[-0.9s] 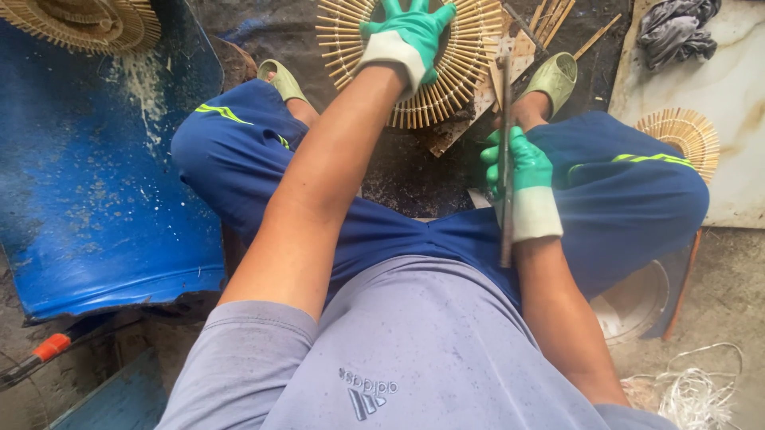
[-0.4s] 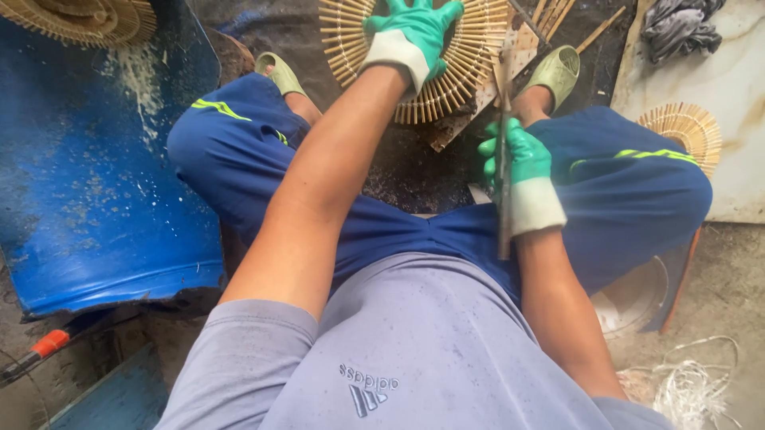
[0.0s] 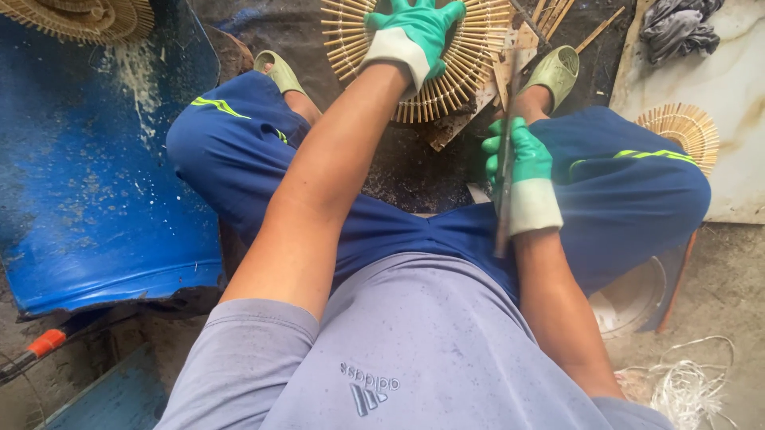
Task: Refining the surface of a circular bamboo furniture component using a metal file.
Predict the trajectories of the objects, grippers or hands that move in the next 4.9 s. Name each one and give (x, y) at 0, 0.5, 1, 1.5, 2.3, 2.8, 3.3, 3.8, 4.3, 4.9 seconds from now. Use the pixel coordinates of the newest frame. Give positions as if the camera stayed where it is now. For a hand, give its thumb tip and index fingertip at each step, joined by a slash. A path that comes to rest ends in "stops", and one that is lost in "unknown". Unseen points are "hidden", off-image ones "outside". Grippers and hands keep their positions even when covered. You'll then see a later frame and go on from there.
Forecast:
circular bamboo spoked ring: (414, 32) (415, 34) (418, 33) (418, 35) (418, 34) (422, 35) (419, 37) (423, 38) (422, 40) (422, 45)
left hand: (430, 69)/(458, 8) (434, 70)/outside (435, 69)/outside (435, 70)/outside (441, 68)/outside (448, 64)/outside (448, 67)/outside (439, 77)/outside (439, 76)/(460, 3) (435, 84)/(458, 0)

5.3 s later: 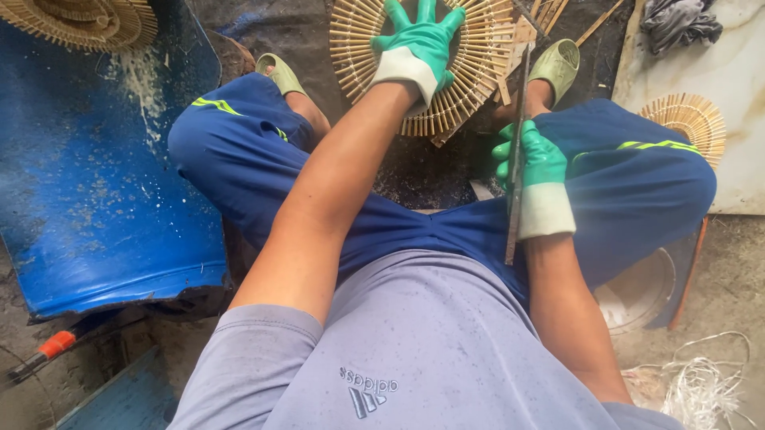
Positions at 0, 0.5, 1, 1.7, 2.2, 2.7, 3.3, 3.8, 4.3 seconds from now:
circular bamboo spoked ring: (422, 47) (420, 48) (422, 51) (415, 52) (410, 54) (405, 54) (406, 54) (410, 50) (421, 50)
left hand: (438, 79)/(459, 6) (431, 88)/(456, 4) (442, 79)/(459, 12) (435, 84)/(452, 13) (433, 82)/(445, 2) (434, 84)/(444, 13) (432, 87)/(443, 2) (435, 86)/(447, 11) (421, 95)/(440, 4)

